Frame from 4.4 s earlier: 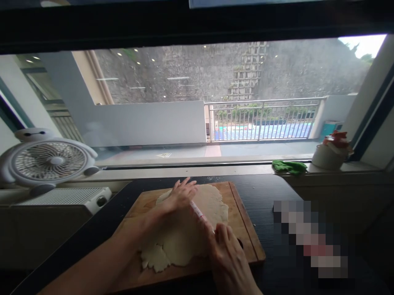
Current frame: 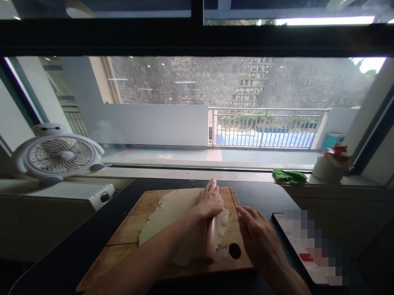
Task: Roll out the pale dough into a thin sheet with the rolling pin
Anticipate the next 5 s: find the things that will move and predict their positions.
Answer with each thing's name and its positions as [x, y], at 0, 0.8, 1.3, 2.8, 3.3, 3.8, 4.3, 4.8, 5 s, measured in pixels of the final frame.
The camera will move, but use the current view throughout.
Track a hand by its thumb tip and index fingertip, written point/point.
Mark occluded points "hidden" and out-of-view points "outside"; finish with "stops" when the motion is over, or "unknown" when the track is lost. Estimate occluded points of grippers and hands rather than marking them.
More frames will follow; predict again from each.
wooden rolling pin with red and white label: [211, 220] [198, 213] [182, 206] [191, 214] [196, 216] [203, 229] [196, 206] [202, 213] [201, 202]
left hand: [223, 200]/[220, 185] [183, 231]/[192, 214] [173, 219]/[178, 206] [181, 223]/[187, 216] [187, 221]/[190, 215] [190, 237]/[196, 226] [186, 214]/[190, 210] [190, 212]/[193, 210] [191, 203]/[192, 206]
right hand: [241, 219]/[233, 207] [213, 197]/[210, 190] [184, 189]/[187, 182] unknown

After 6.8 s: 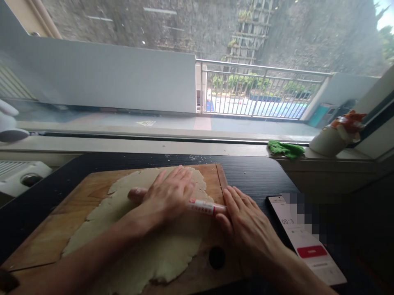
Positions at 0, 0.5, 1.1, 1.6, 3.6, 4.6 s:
wooden rolling pin with red and white label: [191, 205] [182, 226] [173, 231] [176, 230] [165, 227] [147, 267]
left hand: [191, 186]/[192, 173] [181, 224]/[187, 198] [177, 220]/[182, 200] unknown
right hand: [221, 215]/[223, 194] [217, 269]/[218, 224] [213, 275]/[212, 232] [215, 273]/[215, 238] [200, 222]/[202, 216] [190, 264]/[195, 227]

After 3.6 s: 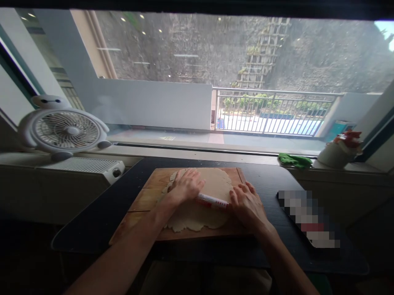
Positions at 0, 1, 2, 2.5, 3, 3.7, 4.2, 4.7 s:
wooden rolling pin with red and white label: [208, 199] [205, 213] [193, 213] [193, 207] [196, 195] [197, 199] [193, 221] [197, 194]
left hand: [202, 181]/[200, 175] [191, 213]/[195, 199] [183, 225]/[182, 199] [180, 201]/[180, 187] [183, 178]/[181, 172] [181, 187]/[182, 180] [173, 229]/[179, 206] [185, 178]/[184, 171]
right hand: [233, 193]/[231, 194] [229, 212]/[228, 198] [217, 205]/[218, 191] [214, 194]/[214, 186] [212, 175]/[212, 173] [214, 188]/[214, 181] [219, 224]/[220, 204] [214, 180]/[214, 177]

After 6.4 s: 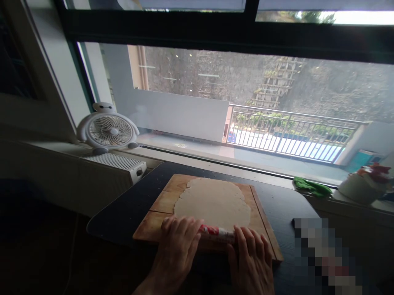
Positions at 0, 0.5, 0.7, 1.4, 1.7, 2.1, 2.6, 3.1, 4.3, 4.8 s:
wooden rolling pin with red and white label: [214, 234] [213, 238] [216, 218] [216, 222] [219, 209] [221, 211] [228, 204] [236, 202] [236, 204] [230, 205]
left hand: [196, 234]/[205, 219] [197, 236]/[206, 220] [206, 207]/[209, 201] [207, 210]/[210, 201] [214, 188]/[214, 190] [214, 204]/[216, 195] [224, 183]/[225, 185] [238, 173]/[236, 178] [242, 178]/[240, 180] [230, 180]/[230, 183]
right hand: [232, 246]/[235, 226] [231, 252]/[237, 230] [233, 222]/[235, 212] [231, 233]/[236, 215] [237, 205]/[239, 198] [237, 217]/[236, 205] [240, 220]/[239, 211] [252, 225]/[250, 210] [248, 232]/[247, 216] [237, 231]/[237, 215]

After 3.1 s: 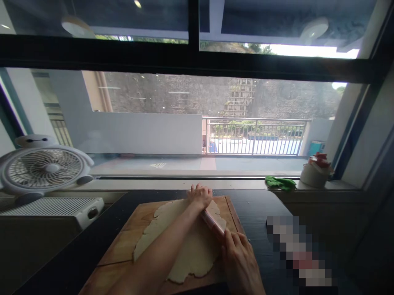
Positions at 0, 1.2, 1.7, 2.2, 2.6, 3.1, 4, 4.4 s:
wooden rolling pin with red and white label: [212, 221] [212, 224] [205, 228] [219, 218] [194, 228] [191, 238] [189, 243] [189, 245]
left hand: [211, 189]/[211, 193] [216, 192]/[216, 195] [204, 198]/[206, 201] [223, 187]/[222, 195] [179, 219]/[183, 221] [181, 234]/[184, 230] [185, 239]/[189, 231] [188, 237]/[193, 237]
right hand: [228, 245]/[224, 228] [223, 256]/[220, 237] [211, 260]/[210, 239] [228, 220]/[229, 228] [216, 218]/[216, 218] [220, 235]/[219, 225] [216, 256]/[213, 241] [214, 252]/[214, 237]

